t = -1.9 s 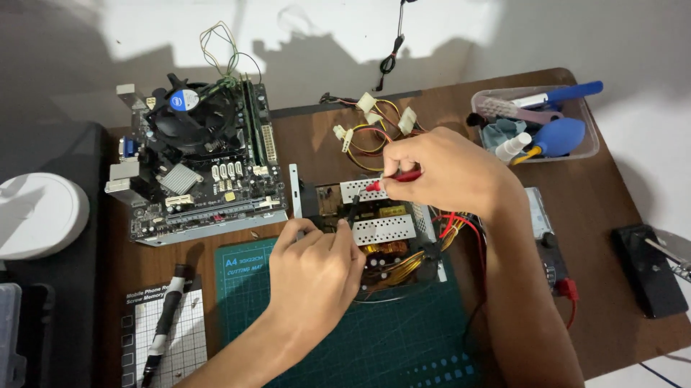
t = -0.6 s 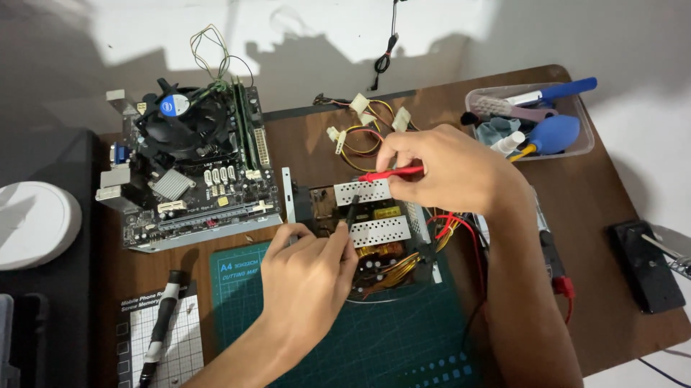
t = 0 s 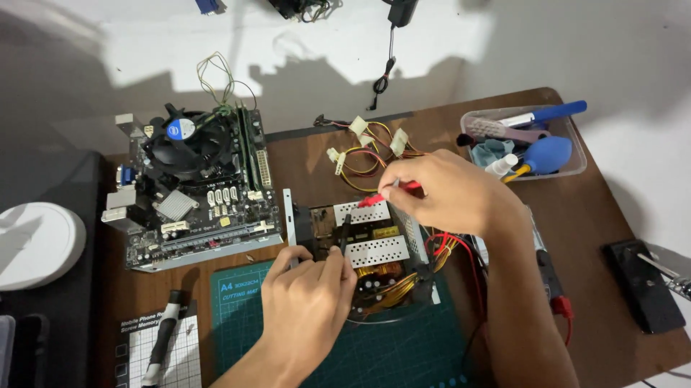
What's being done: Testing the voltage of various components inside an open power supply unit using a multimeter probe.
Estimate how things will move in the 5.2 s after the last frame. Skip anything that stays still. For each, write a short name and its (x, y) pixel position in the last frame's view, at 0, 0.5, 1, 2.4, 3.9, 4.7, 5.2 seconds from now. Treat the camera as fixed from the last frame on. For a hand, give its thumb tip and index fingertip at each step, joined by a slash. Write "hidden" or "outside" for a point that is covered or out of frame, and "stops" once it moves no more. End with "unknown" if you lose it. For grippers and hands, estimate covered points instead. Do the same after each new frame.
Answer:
left hand: (347, 259)/(339, 257) (346, 259)/(334, 286) (346, 259)/(335, 288) (350, 262)/(336, 287) (349, 260)/(353, 251) stops
right hand: (388, 190)/(385, 202) (383, 202)/(379, 204) (377, 200)/(376, 208) (390, 202)/(393, 197) (387, 204)/(401, 202) stops

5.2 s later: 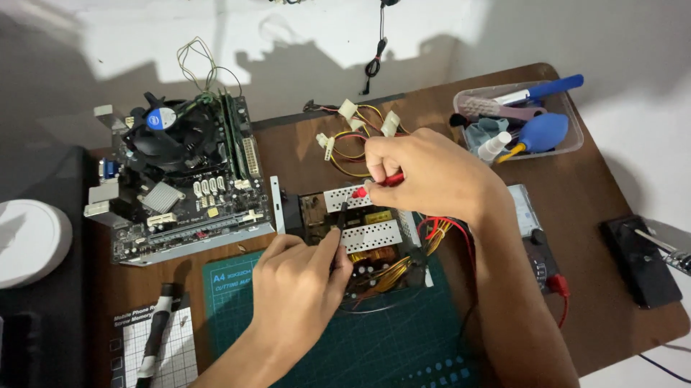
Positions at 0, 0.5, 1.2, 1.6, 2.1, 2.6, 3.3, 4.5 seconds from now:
right hand: (380, 189)/(393, 184) (376, 185)/(386, 185) (366, 190)/(358, 188) (363, 188)/(354, 194) (367, 183)/(359, 195) (366, 184)/(354, 195) (364, 183)/(355, 192) (361, 185)/(355, 188)

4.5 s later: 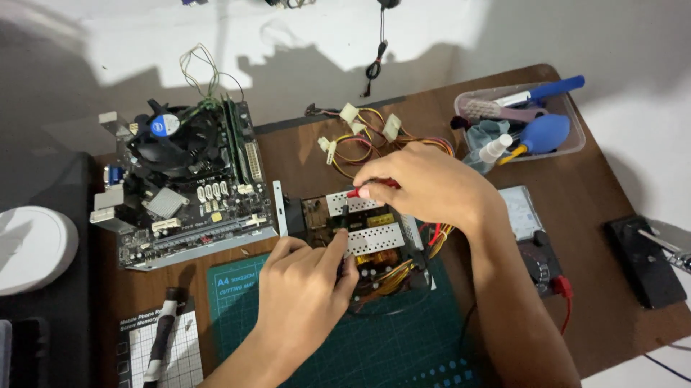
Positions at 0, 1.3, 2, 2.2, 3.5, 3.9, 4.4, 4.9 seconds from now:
right hand: (363, 188)/(357, 191) (366, 197)/(364, 203) (368, 191)/(355, 198) (366, 190)/(353, 196) (363, 191)/(354, 194) (368, 189)/(360, 198) stops

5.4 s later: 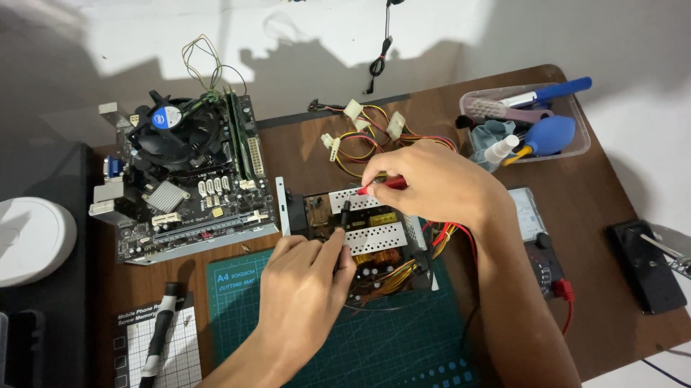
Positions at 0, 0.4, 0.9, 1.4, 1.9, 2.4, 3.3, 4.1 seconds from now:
left hand: (347, 250)/(346, 234) (345, 247)/(346, 239) (345, 250)/(344, 237) (346, 248)/(346, 238) (343, 245)/(341, 248) (346, 248)/(346, 240) stops

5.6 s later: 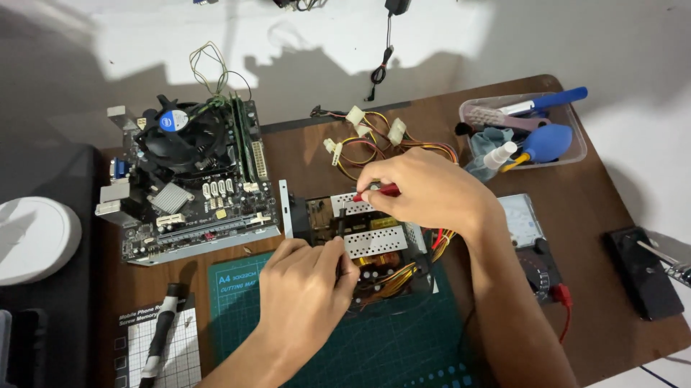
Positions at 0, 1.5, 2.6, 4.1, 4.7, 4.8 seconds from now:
left hand: (342, 250)/(338, 270) (338, 247)/(332, 274) (344, 250)/(344, 240) stops
right hand: (370, 194)/(364, 203) (367, 195)/(360, 201) (373, 189)/(365, 196) (382, 192)/(378, 201) stops

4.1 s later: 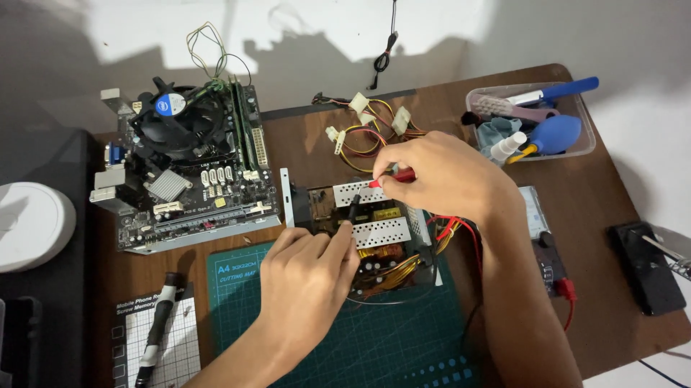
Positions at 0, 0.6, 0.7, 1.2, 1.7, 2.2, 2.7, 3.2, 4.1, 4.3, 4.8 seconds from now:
right hand: (387, 181)/(381, 191) (386, 183)/(380, 192) (385, 181)/(380, 190) (384, 180)/(379, 190) (386, 180)/(381, 190) (385, 179)/(380, 190) (386, 179)/(379, 191) (383, 182)/(374, 192) (378, 179)/(372, 188) stops

